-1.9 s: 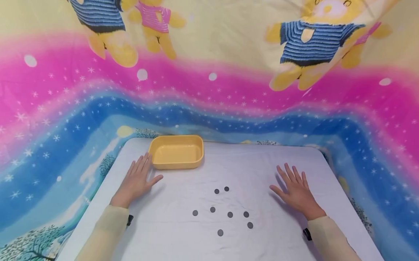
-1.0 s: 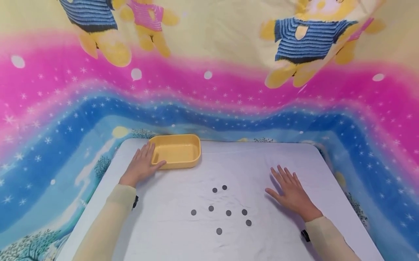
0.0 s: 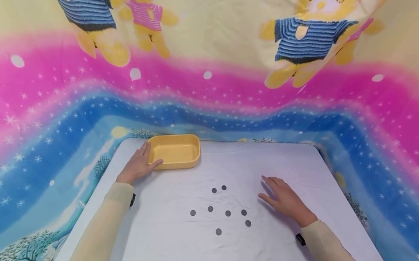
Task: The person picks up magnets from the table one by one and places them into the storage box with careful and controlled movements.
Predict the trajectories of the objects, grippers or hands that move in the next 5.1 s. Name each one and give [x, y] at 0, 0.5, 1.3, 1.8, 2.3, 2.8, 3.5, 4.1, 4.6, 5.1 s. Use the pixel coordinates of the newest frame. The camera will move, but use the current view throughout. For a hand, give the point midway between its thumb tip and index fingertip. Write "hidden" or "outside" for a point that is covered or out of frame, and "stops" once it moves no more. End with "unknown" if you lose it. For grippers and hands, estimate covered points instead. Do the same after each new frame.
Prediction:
yellow plastic storage box: [174, 152] hidden hidden hidden [211, 156] [217, 157] [222, 158] stops
dark round magnet: [244, 212] [244, 212] [244, 212] [244, 212] [244, 212] [244, 212] [244, 212] [243, 211] [238, 205] [235, 173]
right hand: [263, 187] [259, 190] [256, 197] [250, 203] [246, 208] [244, 212] [244, 214] [244, 215] [240, 207] [236, 176]

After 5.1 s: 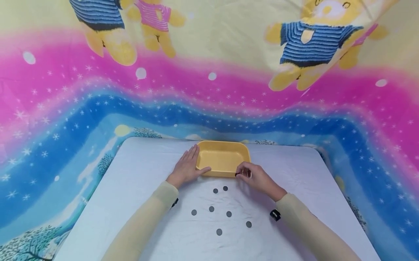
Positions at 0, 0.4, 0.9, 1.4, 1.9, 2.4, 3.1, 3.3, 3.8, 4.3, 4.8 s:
dark round magnet: [237, 174] [233, 163] [229, 160] stops
right hand: [239, 176] [235, 164] [231, 161] [230, 161] [230, 163] [231, 162] [230, 161] [230, 161] [233, 163] [240, 174] [245, 192]

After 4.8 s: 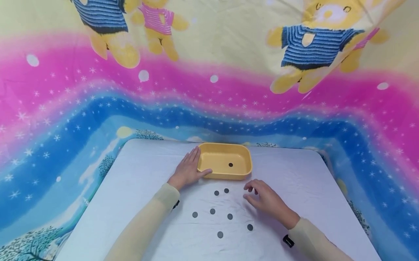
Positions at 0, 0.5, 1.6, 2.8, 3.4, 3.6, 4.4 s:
dark round magnet: [250, 228] [250, 228] [250, 227] [248, 229] [244, 215] [241, 208] [235, 181]
right hand: [246, 195] [250, 215] [252, 230] [250, 231] [246, 217] [244, 210] [238, 183]

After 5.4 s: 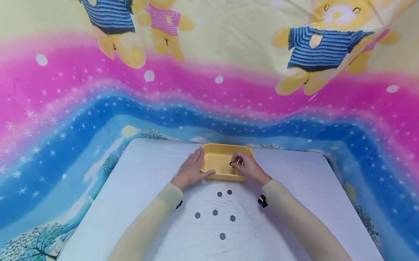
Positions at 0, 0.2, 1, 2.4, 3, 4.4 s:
right hand: [234, 164] [233, 162] [232, 160] [231, 160] [232, 158] [240, 181]

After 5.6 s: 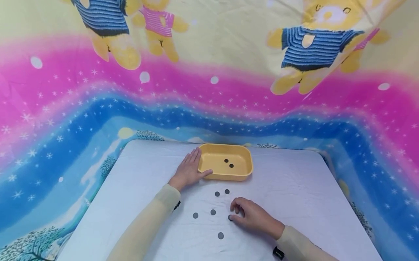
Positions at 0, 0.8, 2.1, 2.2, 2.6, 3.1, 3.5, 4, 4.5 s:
dark round magnet: [230, 217] [230, 217] [229, 219] [229, 219] [228, 214] [229, 194] [232, 178] [234, 169] [232, 166]
right hand: [233, 215] [233, 220] [231, 221] [231, 221] [231, 215] [231, 196] [235, 180] [236, 170] [234, 167]

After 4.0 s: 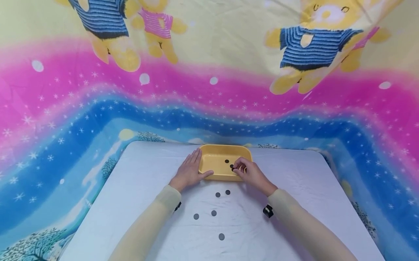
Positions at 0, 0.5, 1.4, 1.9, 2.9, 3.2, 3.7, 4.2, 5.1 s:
right hand: [236, 170] [234, 168] [232, 169] [232, 170] [231, 169] [230, 166] [232, 163] [235, 167] [237, 186]

